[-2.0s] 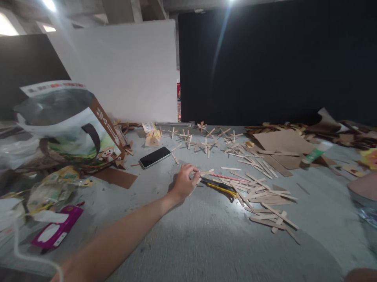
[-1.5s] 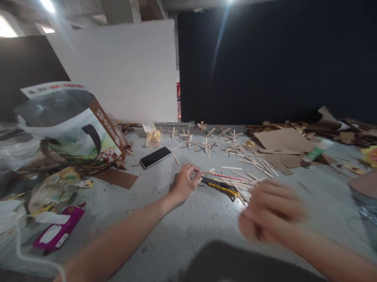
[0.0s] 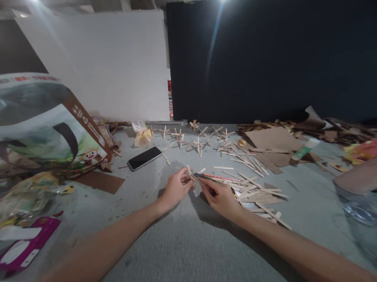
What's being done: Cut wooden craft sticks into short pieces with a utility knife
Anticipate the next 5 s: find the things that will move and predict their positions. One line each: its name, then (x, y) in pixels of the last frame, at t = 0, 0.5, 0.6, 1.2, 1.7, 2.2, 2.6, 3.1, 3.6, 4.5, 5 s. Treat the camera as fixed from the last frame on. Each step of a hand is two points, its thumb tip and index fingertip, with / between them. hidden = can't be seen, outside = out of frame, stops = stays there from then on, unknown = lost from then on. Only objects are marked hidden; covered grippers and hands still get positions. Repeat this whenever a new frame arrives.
yellow and black utility knife: (212, 183) (211, 183) (212, 184) (213, 184) (213, 184) (213, 184) (215, 185) (216, 184) (214, 183) (224, 182) (225, 182)
short wooden craft stick: (190, 172) (192, 175) (192, 176) (192, 176) (192, 176) (192, 176) (195, 179) (197, 182) (195, 180) (181, 162) (181, 162)
short wooden craft stick: hidden hidden hidden hidden hidden hidden hidden hidden hidden (194, 179) (190, 168)
left hand: (196, 180)/(195, 174) (192, 182)/(197, 174) (192, 182)/(198, 174) (192, 182)/(197, 176) (193, 183)/(198, 177) (192, 182)/(197, 178) (194, 183)/(201, 177) (194, 185)/(201, 180) (203, 187)/(201, 184) (186, 170)/(189, 170) (189, 169)/(187, 174)
right hand: (203, 185)/(194, 181) (204, 187)/(193, 181) (203, 188)/(192, 181) (201, 188)/(191, 181) (201, 188)/(191, 181) (200, 187)/(199, 192) (200, 187)/(202, 197) (197, 190)/(199, 198) (204, 179)/(201, 175) (200, 180)/(197, 182) (203, 180)/(201, 177)

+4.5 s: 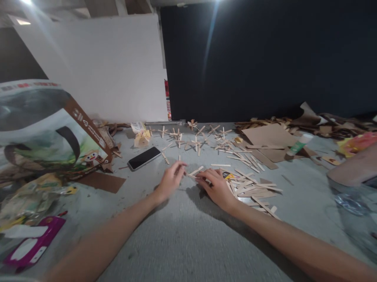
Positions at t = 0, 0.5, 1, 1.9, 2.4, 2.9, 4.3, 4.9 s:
yellow and black utility knife: (220, 179) (222, 179) (213, 182) (222, 165) (227, 164) (233, 165) stops
red patterned pencil: (217, 177) (217, 177) (217, 177) (217, 177) (217, 177) (212, 165) (213, 173) (206, 170)
short wooden craft stick: (192, 177) (188, 166) (181, 162) (192, 177) (194, 182) (193, 185) (192, 178) (192, 180)
left hand: (184, 168)/(187, 168) (187, 167)/(186, 172) (185, 165)/(182, 169) (192, 182)/(189, 193) (194, 187)/(194, 187) (198, 195)/(199, 185) (196, 189)/(195, 168) (196, 190)/(194, 171)
right hand: (198, 178)/(195, 180) (201, 177)/(199, 175) (217, 167)/(212, 165) (219, 161)/(220, 163) (221, 163)/(219, 161) (210, 166)/(209, 167) (199, 177)/(198, 180) (201, 173)/(198, 179)

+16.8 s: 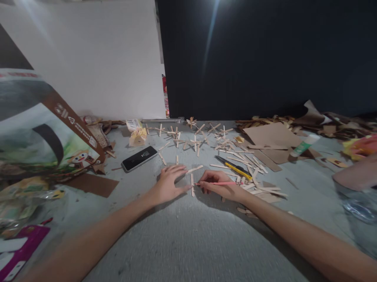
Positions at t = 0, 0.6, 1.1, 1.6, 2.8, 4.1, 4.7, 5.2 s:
left hand: (192, 187)/(190, 173) (193, 194)/(197, 180) (193, 197)/(194, 184) (193, 197)/(191, 183) (193, 199)/(194, 179) (193, 198)/(194, 179) (193, 199)/(195, 179) (193, 198)/(194, 176)

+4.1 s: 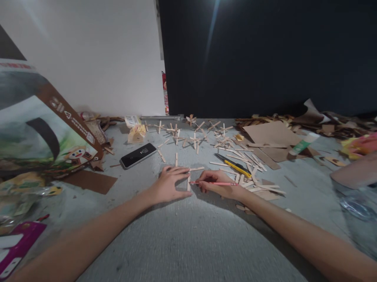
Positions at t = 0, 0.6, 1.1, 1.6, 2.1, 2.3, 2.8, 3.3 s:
left hand: (192, 196)/(193, 177) (192, 196)/(194, 176) (192, 196)/(193, 174) (192, 196)/(193, 174) (192, 196)/(193, 174) (192, 196)/(193, 174) (189, 184)/(192, 171) (191, 195)/(193, 175)

